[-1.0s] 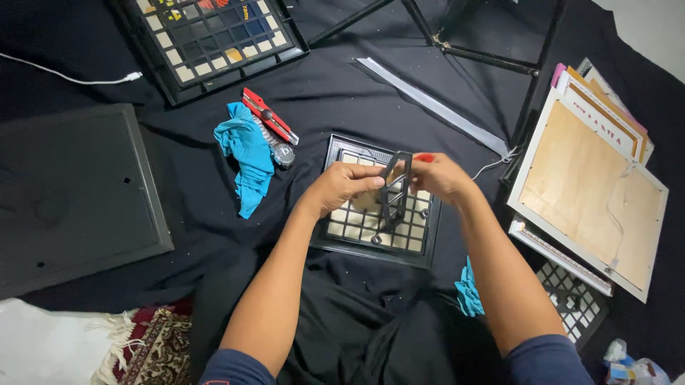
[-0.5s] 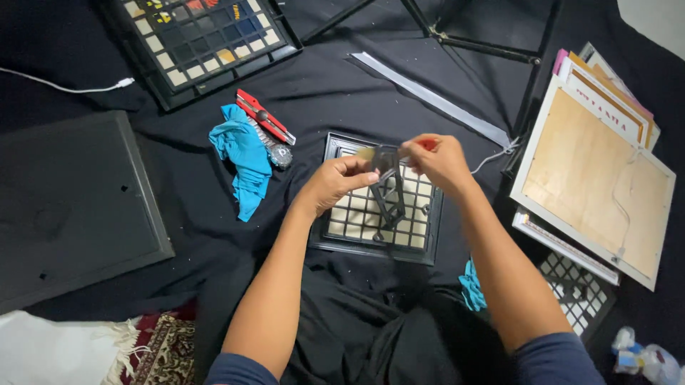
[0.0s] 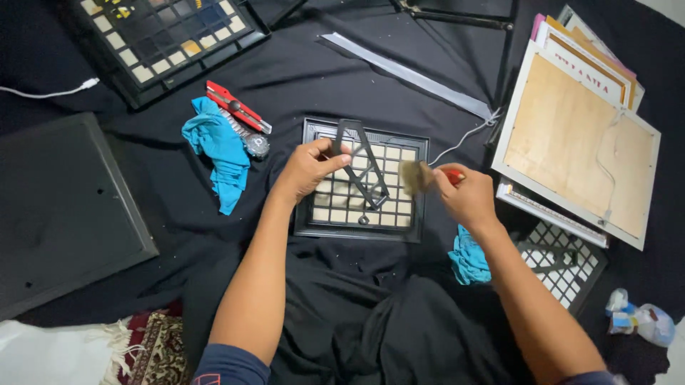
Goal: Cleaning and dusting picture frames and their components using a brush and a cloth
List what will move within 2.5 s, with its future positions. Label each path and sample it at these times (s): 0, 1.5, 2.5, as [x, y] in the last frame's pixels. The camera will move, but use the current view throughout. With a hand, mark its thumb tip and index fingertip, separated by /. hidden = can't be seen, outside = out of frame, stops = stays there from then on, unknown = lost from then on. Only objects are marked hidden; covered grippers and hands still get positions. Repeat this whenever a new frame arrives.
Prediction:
red-handled paintbrush: [430, 176] [446, 184] [445, 159]
left hand: [350, 161]/[346, 154] [321, 165]/[303, 146] [319, 165]/[302, 146]
right hand: [434, 176]/[434, 174] [452, 186]/[446, 191] [454, 157]/[452, 166]

